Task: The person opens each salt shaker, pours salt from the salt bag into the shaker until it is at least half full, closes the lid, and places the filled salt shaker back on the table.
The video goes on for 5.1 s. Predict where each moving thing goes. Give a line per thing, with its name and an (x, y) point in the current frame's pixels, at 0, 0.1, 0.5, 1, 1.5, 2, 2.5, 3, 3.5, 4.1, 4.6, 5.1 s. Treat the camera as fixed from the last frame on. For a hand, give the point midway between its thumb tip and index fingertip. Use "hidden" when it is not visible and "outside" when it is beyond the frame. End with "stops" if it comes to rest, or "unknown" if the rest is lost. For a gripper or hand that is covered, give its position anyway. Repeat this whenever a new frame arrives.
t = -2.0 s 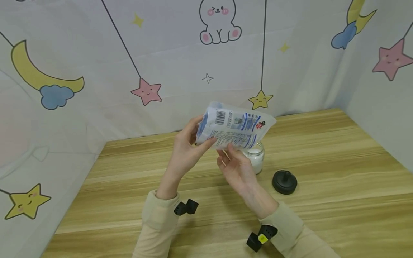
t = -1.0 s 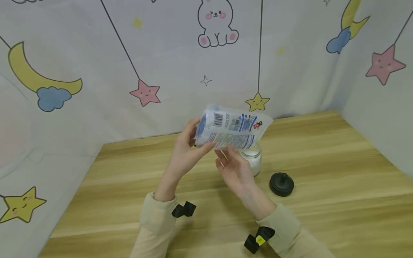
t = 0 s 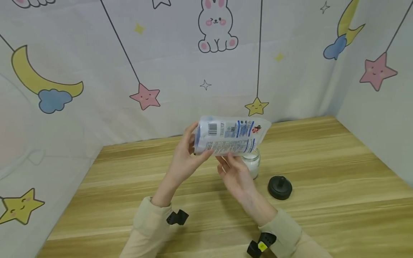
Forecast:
white and blue salt bag: (231, 135) (230, 136) (227, 139) (225, 140) (221, 142) (218, 144) (217, 145) (215, 145) (213, 146) (211, 149) (209, 153) (205, 157)
left hand: (204, 136) (203, 137) (201, 141) (197, 143) (195, 138) (194, 142) (192, 144) (189, 148) (188, 153) (187, 156) (187, 159) (186, 162)
right hand: (226, 149) (226, 149) (225, 151) (224, 153) (222, 154) (221, 154) (221, 154) (220, 156) (220, 156) (220, 156) (218, 158) (219, 160)

